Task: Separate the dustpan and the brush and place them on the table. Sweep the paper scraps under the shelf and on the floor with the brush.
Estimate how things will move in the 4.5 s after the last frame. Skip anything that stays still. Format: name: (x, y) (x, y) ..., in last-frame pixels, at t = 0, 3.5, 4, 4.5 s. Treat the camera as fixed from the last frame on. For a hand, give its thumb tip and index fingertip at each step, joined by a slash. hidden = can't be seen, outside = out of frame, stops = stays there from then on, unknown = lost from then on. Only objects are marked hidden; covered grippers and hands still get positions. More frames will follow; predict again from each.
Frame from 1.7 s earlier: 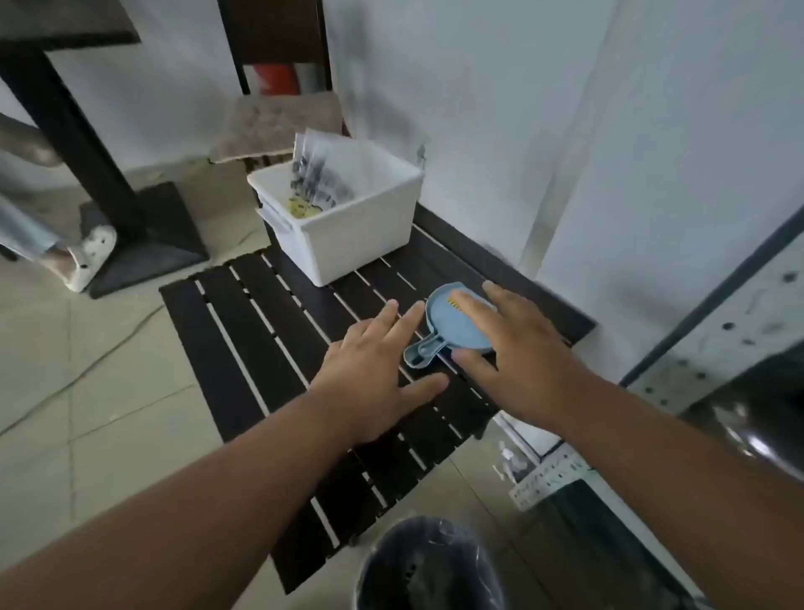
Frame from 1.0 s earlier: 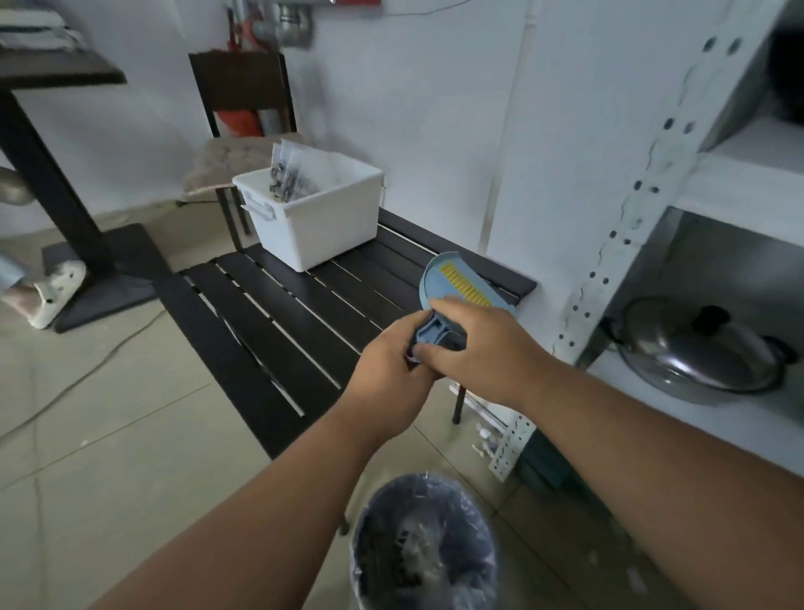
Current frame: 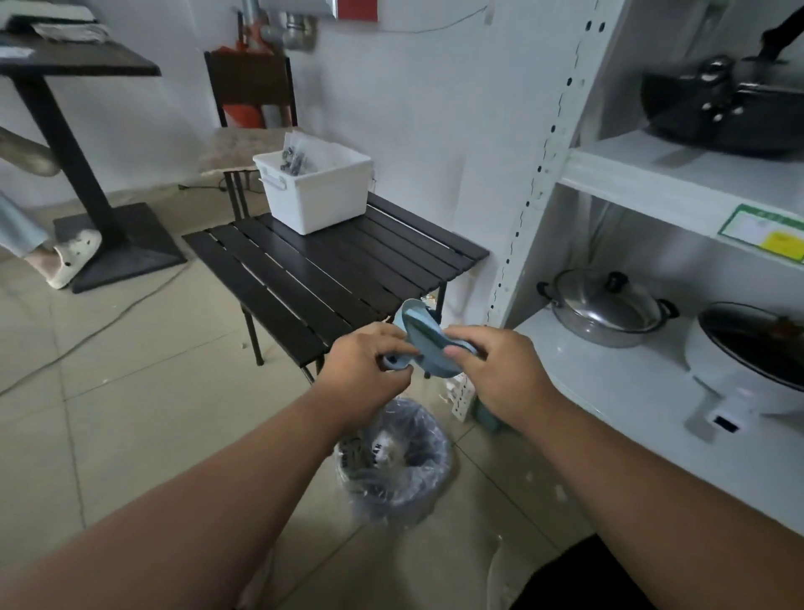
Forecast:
light blue dustpan: (422, 337) (414, 247) stops
blue brush with yellow bristles: (445, 345) hidden (440, 392) (445, 382)
left hand: (405, 368)/(418, 349) (444, 321)/(453, 315) stops

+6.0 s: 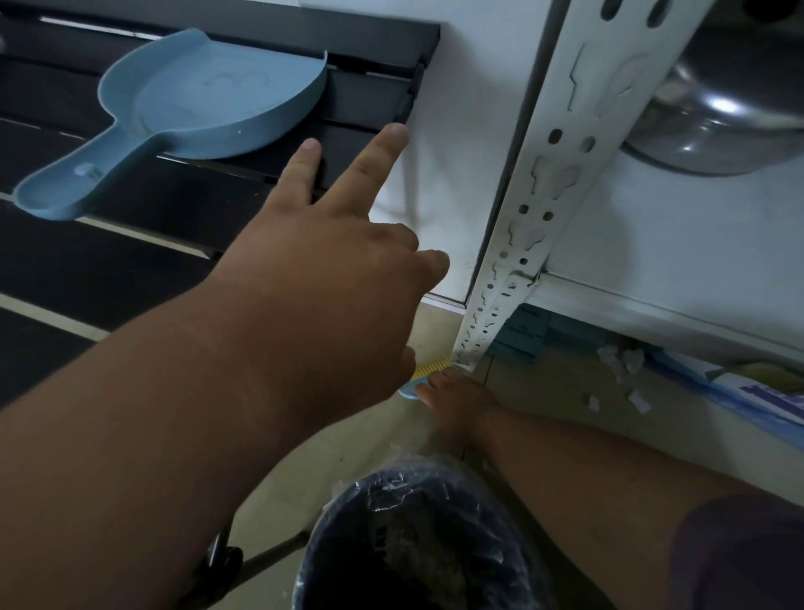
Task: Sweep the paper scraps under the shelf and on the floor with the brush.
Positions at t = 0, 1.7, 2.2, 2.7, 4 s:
blue brush with yellow bristles: (423, 380) (440, 392) (423, 380) (453, 399) hidden
left hand: (418, 353)/(426, 268) (565, 198)/(558, 155) unknown
right hand: (428, 410)/(422, 389) (460, 418)/(444, 395) (438, 407)/(428, 384) (473, 423)/(460, 405) unknown

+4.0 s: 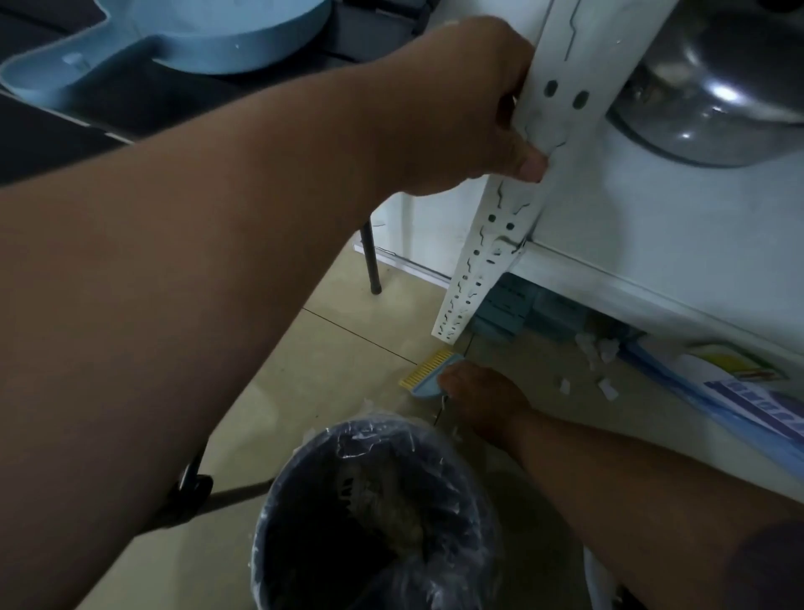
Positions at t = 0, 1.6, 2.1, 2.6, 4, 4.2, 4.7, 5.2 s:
blue brush with yellow bristles: hidden hidden hidden (452, 369) (491, 409) (475, 391) stops
bunch of white paper scraps: hidden hidden hidden (452, 402) (467, 388) (459, 390) (453, 389) (447, 387)

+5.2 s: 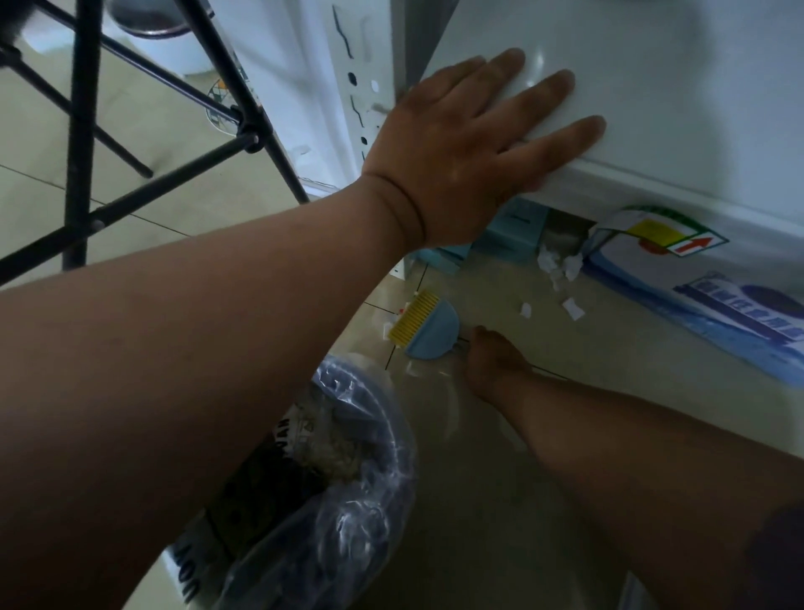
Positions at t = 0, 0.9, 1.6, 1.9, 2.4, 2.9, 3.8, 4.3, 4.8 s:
blue brush with yellow bristles: (427, 327) (410, 318) (404, 364) (410, 367) (478, 351) (455, 326) (574, 371) (482, 350) (547, 375)
bunch of white paper scraps: (393, 321) hidden (453, 314) (453, 314) (453, 314) (479, 351) (527, 366) (519, 368) (532, 337)
left hand: (535, 155)/(574, 104) (540, 155)/(578, 102) (543, 153)/(581, 100) (544, 152)/(584, 98) (544, 155)/(579, 98) (542, 154)/(578, 99) (462, 481)/(449, 409) (442, 460)/(433, 366) (453, 464)/(449, 358)
right hand: (469, 348)/(474, 342) (443, 320)/(445, 323) (439, 356)/(442, 368) (440, 355)/(445, 366) (518, 338)/(517, 352) (495, 318)/(501, 316) (619, 371)/(607, 371) (524, 350)/(514, 351) (593, 372)/(584, 377)

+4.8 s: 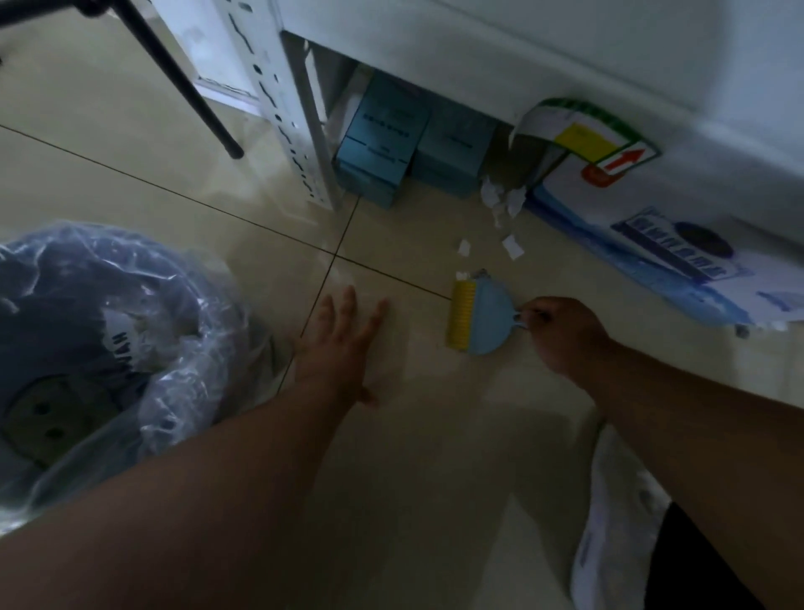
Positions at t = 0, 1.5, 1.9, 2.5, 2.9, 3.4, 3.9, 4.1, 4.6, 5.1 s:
blue brush with yellow bristles: (481, 316) (508, 231) (532, 245) (502, 194) (499, 264) (493, 283) (462, 311) (495, 306) (532, 267) (550, 293)
bunch of white paper scraps: (469, 277) (492, 305) (492, 305) (492, 305) (492, 305) (519, 311) (556, 317) (556, 317) (556, 317) (560, 329)
bunch of white paper scraps: (502, 208) (499, 205) (525, 278) (500, 288) (538, 268) (535, 265) (535, 265) (535, 265) (557, 298) (578, 308)
left hand: (382, 406)/(380, 298) (403, 393)/(414, 294) (405, 392)/(414, 293) (401, 396)/(412, 295) (402, 396)/(413, 293) (403, 393)/(415, 292) stops
right hand: (526, 312)/(518, 317) (524, 257)/(513, 261) (548, 277)/(538, 278) (485, 225)/(490, 225) (519, 286)/(516, 290) (535, 285)/(530, 300) (502, 302)/(499, 312) (537, 297)/(533, 307) (578, 269)/(568, 282) (585, 319)/(581, 335)

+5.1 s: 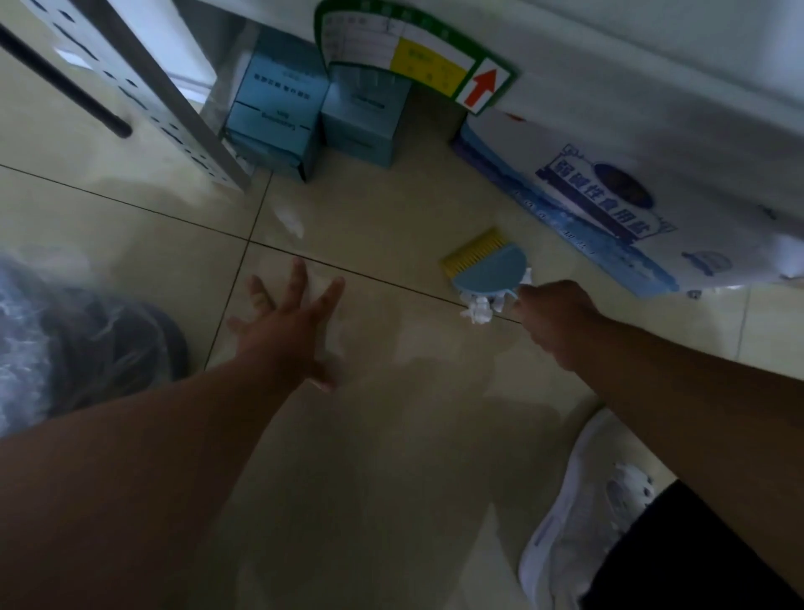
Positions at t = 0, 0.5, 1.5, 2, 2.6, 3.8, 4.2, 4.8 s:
blue brush with yellow bristles: (487, 267) (458, 309) (655, 383) outside outside outside (788, 248) (733, 305)
bunch of white paper scraps: (485, 306) (497, 341) (501, 325) (501, 325) (501, 325) (501, 325) hidden hidden
bunch of white paper scraps: hidden (738, 277) (738, 277) (738, 277) (738, 277) (738, 277) (734, 274) (695, 307)
left hand: (336, 391)/(342, 275) (340, 386)/(344, 277) outside outside outside outside outside outside
right hand: (523, 292)/(523, 309) (495, 322)/(499, 334) (729, 383)/(714, 391) outside outside outside (800, 273)/(796, 248) (738, 335)/(728, 311)

